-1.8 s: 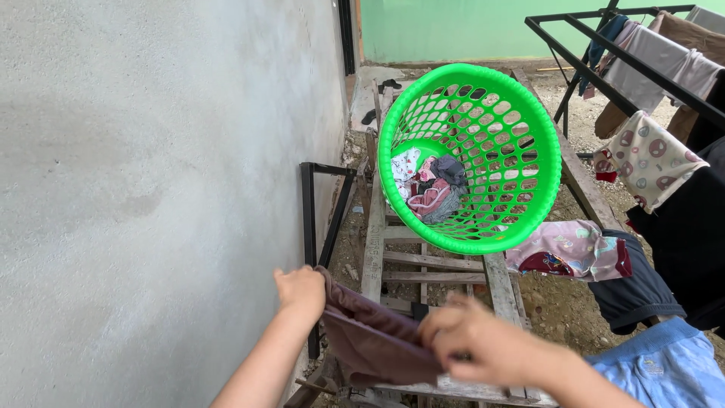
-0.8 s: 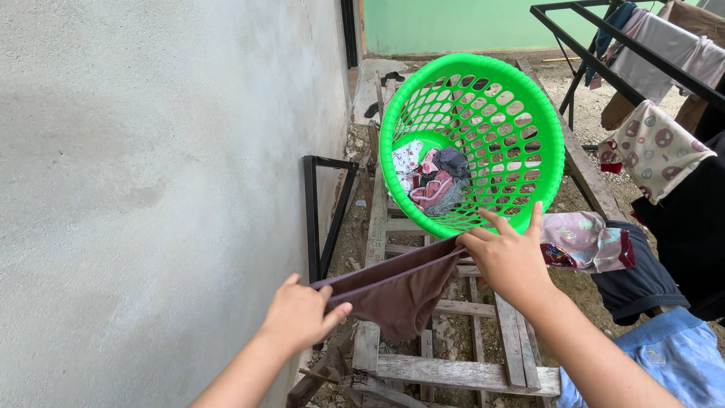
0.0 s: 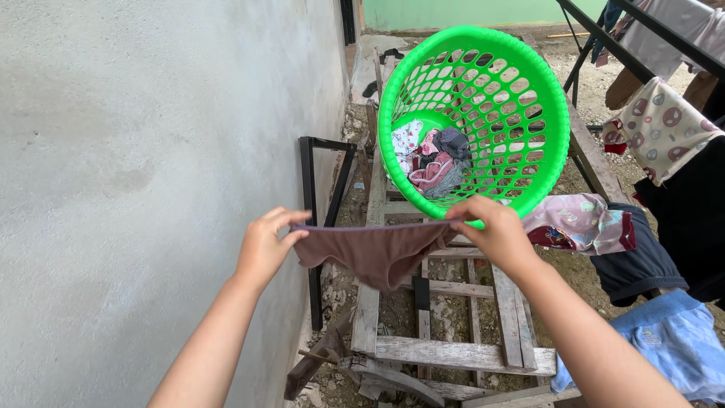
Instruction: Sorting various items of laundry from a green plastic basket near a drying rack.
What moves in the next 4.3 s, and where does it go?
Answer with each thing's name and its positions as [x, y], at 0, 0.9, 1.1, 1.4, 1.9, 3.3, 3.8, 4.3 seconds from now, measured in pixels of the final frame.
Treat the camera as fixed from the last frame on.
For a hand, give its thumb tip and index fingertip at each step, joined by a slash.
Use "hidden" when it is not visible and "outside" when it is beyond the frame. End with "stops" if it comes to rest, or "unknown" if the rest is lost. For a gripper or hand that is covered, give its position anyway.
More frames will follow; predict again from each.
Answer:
brown underwear with purple waistband: [376, 249] [383, 323] stops
pink underwear with lilac trim: [432, 171] [432, 171] [432, 171] [432, 171] [432, 169] [478, 267] [519, 280] [526, 278]
left hand: [308, 235]/[310, 218] [384, 260]/[385, 260] [445, 211]/[445, 211] [422, 204]/[418, 188] [422, 180]/[421, 179] [405, 233]/[419, 223] [429, 201]/[435, 194] [467, 228]/[471, 235]
right hand: [453, 230]/[451, 217] [459, 321]/[450, 313] [482, 261]/[476, 233] [495, 246]/[482, 226] [493, 248]/[482, 236] [575, 291]/[562, 271] [614, 313]/[584, 279] [598, 245]/[581, 233]

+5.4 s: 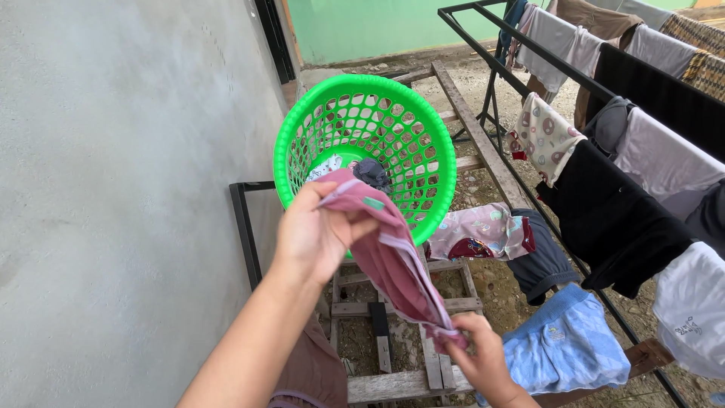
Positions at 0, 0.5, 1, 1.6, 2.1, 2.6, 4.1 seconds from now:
pink underwear with lilac trim: [391, 255] [379, 261] [377, 287] [382, 297] [437, 328] [412, 333] [431, 292]
left hand: [331, 183]/[353, 181] [243, 223]/[261, 216] [247, 274]/[264, 268] [258, 273]/[266, 275] [296, 277]/[299, 259] [381, 332]/[382, 319] [332, 356]/[328, 350]
right hand: [446, 339]/[451, 322] [527, 301]/[526, 298] [525, 298]/[510, 281] [471, 316]/[478, 277] [466, 302]/[454, 279] [438, 304]/[430, 271] [512, 253]/[504, 258]

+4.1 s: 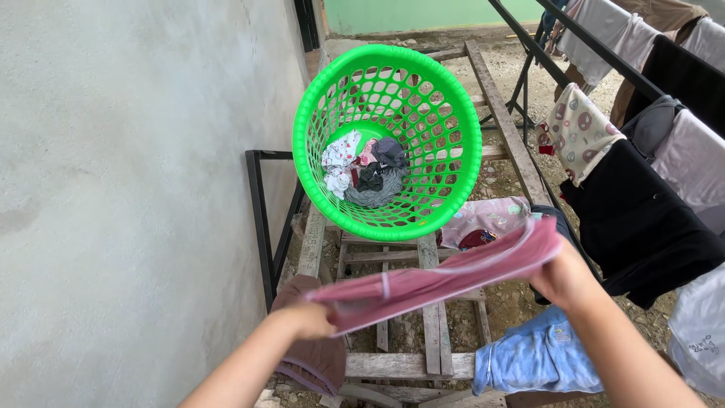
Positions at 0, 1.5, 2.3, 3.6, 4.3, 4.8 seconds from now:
pink underwear with lilac trim: [436, 281] [427, 297] [415, 327] hidden [423, 323] [423, 323]
mauve patterned shorts with maroon trim: [355, 177] [355, 177] [355, 177] [356, 170] [378, 170] [451, 278]
left hand: [330, 333]/[326, 326] [350, 327]/[355, 326] [363, 332]/[360, 328] [351, 154]/[351, 150] [324, 71]/[316, 64] [373, 209]/[370, 210]
right hand: [523, 250]/[514, 255] [516, 328]/[512, 322] [455, 356]/[454, 351] [400, 259]/[397, 250] [447, 215]/[439, 216] [585, 332]/[569, 308]

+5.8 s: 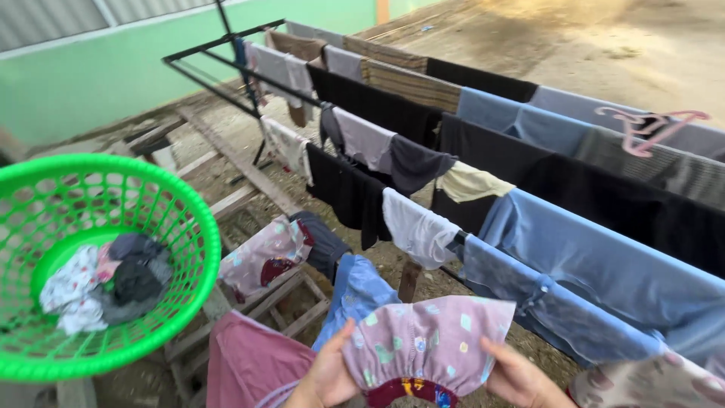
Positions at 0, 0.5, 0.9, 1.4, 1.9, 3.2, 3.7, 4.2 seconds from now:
mauve patterned shorts with maroon trim: [421, 346] [389, 303] [317, 222] [279, 172] [280, 185] [274, 194] stops
left hand: [349, 319]/[392, 324] [329, 326]/[358, 314] [272, 241]/[281, 227] [259, 187]/[252, 194] [280, 202]/[281, 205] unknown
right hand: [479, 342]/[457, 328] [434, 302]/[422, 275] [350, 206]/[344, 198] [304, 168]/[304, 163] [316, 176]/[310, 166] [159, 246]/[141, 237] [160, 284]/[154, 280] [140, 290]/[135, 295]

